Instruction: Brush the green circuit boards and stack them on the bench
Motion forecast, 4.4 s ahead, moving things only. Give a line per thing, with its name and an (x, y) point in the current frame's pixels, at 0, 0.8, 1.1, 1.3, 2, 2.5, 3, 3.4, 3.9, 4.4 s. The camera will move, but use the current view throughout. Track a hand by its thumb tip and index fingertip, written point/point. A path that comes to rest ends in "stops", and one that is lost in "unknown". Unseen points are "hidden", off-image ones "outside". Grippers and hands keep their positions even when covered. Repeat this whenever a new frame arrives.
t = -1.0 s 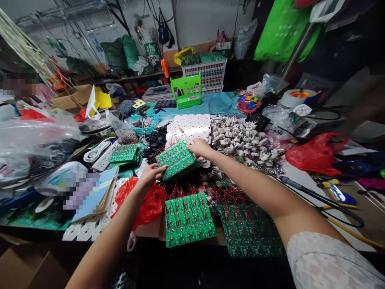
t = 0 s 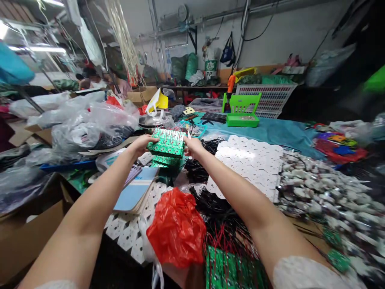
pale pink toothbrush: hidden (204, 203) (199, 222) (197, 219) (221, 230) outside (231, 262) outside (249, 271) (255, 256)
green circuit board with red wires: (235, 271) (235, 271) (235, 271) (235, 271) (235, 271) outside outside outside outside outside
left hand: (162, 138)/(159, 139) (187, 243)/(192, 225) (175, 246)/(177, 233) (176, 246)/(181, 227) (177, 240)/(179, 223) outside outside outside outside outside
right hand: (183, 136)/(183, 142) (211, 211)/(206, 210) (210, 228)/(206, 226) (207, 224)/(203, 221) (233, 236)/(228, 241) outside (258, 277)/(241, 259) outside (281, 286)/(261, 269) (280, 265)/(265, 252)

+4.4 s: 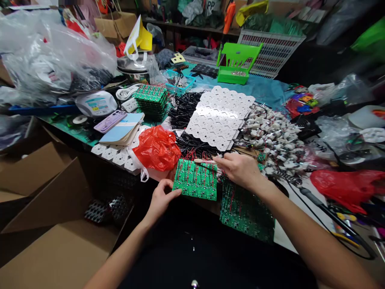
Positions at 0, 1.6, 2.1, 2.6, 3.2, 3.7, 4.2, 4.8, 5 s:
pale pink toothbrush: (208, 161) (252, 156) (225, 167) (193, 185) (189, 170) (196, 192) (201, 175) (210, 166) (213, 192)
green circuit board with red wires: (196, 179) (186, 141) (148, 87) (150, 90) stops
left hand: (181, 189)/(173, 190) (162, 139)/(155, 138) (137, 82)/(136, 84) (146, 109)/(140, 109) (186, 194)/(176, 180) (179, 190)/(176, 181) (180, 189)/(177, 180) (180, 189)/(177, 184) (180, 189)/(177, 184)
right hand: (220, 162)/(214, 159) (263, 164)/(256, 155) (241, 174)/(234, 166) (205, 186)/(203, 184) (196, 171)/(198, 172) (208, 190)/(209, 190) (211, 175)/(212, 177) (219, 167)/(223, 170) (224, 186)/(227, 189)

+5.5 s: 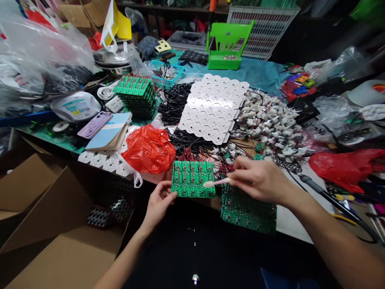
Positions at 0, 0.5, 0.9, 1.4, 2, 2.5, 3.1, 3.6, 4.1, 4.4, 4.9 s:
pale pink toothbrush: (219, 182) (217, 157) (234, 151) (202, 163) (186, 185) (184, 169) (191, 173) (200, 185) (208, 188) (208, 161) (216, 189)
green circuit board with red wires: (193, 179) (193, 179) (188, 166) (128, 80) (131, 83) stops
left hand: (177, 191)/(173, 185) (176, 192)/(172, 186) (167, 174)/(163, 166) (113, 82)/(106, 76) (149, 151)/(145, 143) (184, 195)/(175, 181) (177, 192)/(175, 181) stops
right hand: (229, 177)/(233, 179) (227, 157)/(231, 159) (247, 156)/(241, 150) (215, 164)/(209, 161) (196, 182)/(196, 183) (191, 168)/(195, 170) (198, 171)/(203, 173) (209, 181)/(216, 185) (216, 181)/(223, 185) (215, 158)/(221, 161) (222, 181)/(230, 182)

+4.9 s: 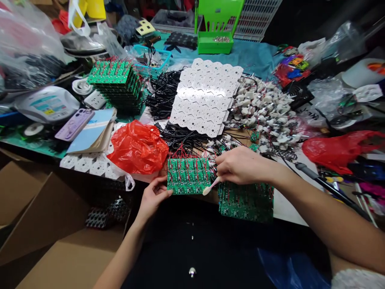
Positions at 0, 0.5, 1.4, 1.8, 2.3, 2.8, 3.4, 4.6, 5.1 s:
pale pink toothbrush: (213, 185) (210, 186) (230, 154) (234, 155) (227, 158) (223, 161) (174, 147) (197, 169) (215, 189)
left hand: (173, 190)/(169, 178) (172, 189)/(168, 177) (173, 188)/(165, 180) (168, 183)/(163, 172) (174, 189)/(165, 173) (174, 188)/(165, 173) (160, 172)/(163, 160) (152, 183)/(154, 175) (171, 187)/(166, 180)
right hand: (219, 175)/(227, 176) (217, 178)/(223, 176) (245, 153)/(240, 154) (249, 154)/(243, 156) (240, 157)/(236, 158) (236, 160)/(232, 160) (190, 151)/(181, 150) (213, 170)/(207, 166) (227, 185)/(228, 186)

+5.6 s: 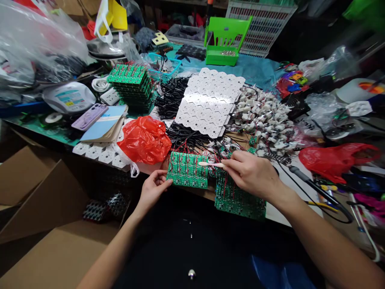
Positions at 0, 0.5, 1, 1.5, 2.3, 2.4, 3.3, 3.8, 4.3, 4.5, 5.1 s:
pale pink toothbrush: (214, 165) (216, 186) (206, 183) (203, 178) (225, 156) (218, 164) (180, 156) (187, 168) (191, 180) (194, 162) (202, 162)
green circuit board with red wires: (187, 170) (188, 170) (187, 170) (188, 170) (189, 137) (190, 129) stops
left hand: (173, 180)/(168, 173) (174, 181)/(168, 173) (174, 180)/(168, 173) (174, 180)/(169, 173) (174, 147)/(171, 140) (177, 136)/(174, 130) (177, 184)/(169, 175) (173, 185)/(169, 175) (174, 183)/(169, 175) stops
right hand: (224, 166)/(225, 166) (232, 191)/(224, 187) (220, 186)/(217, 185) (216, 178)/(214, 178) (240, 165)/(236, 158) (233, 170)/(228, 164) (190, 156)/(188, 158) (198, 165)/(197, 167) (203, 175)/(204, 178) (204, 160)/(206, 163) (211, 160)/(216, 163)

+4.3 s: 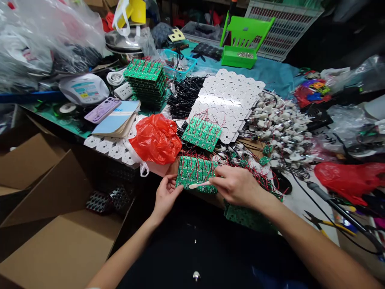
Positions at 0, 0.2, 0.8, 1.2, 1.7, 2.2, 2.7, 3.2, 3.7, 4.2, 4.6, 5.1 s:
pale pink toothbrush: (202, 185) (205, 166) (214, 167) (219, 185) (222, 158) (252, 155) (228, 140) (188, 140) (178, 135) (163, 140) (176, 137) (190, 185)
green circuit board with red wires: (197, 174) (198, 174) (197, 175) (198, 174) (198, 174) (202, 160) (204, 133) stops
crumpled red plastic bag: (156, 139) (156, 139) (156, 139) (156, 139) (156, 139) (156, 139) (156, 139) (156, 139) (145, 137) stops
left hand: (183, 185)/(177, 176) (183, 185)/(177, 175) (184, 184)/(177, 178) (184, 184)/(177, 179) (183, 184)/(176, 179) (188, 163)/(182, 156) (199, 160)/(204, 152) (205, 168)/(206, 155) (164, 159)/(164, 153) (163, 158)/(164, 155) (164, 156)/(166, 154) (180, 192)/(172, 183)
right hand: (216, 181)/(215, 184) (217, 165)/(219, 168) (224, 166)/(229, 170) (231, 176)/(235, 180) (234, 153)/(238, 159) (271, 162)/(268, 159) (239, 145)/(233, 143) (198, 143)/(194, 142) (187, 138)/(185, 138) (172, 145)/(169, 145) (184, 139)/(179, 141) (205, 187)/(198, 186)

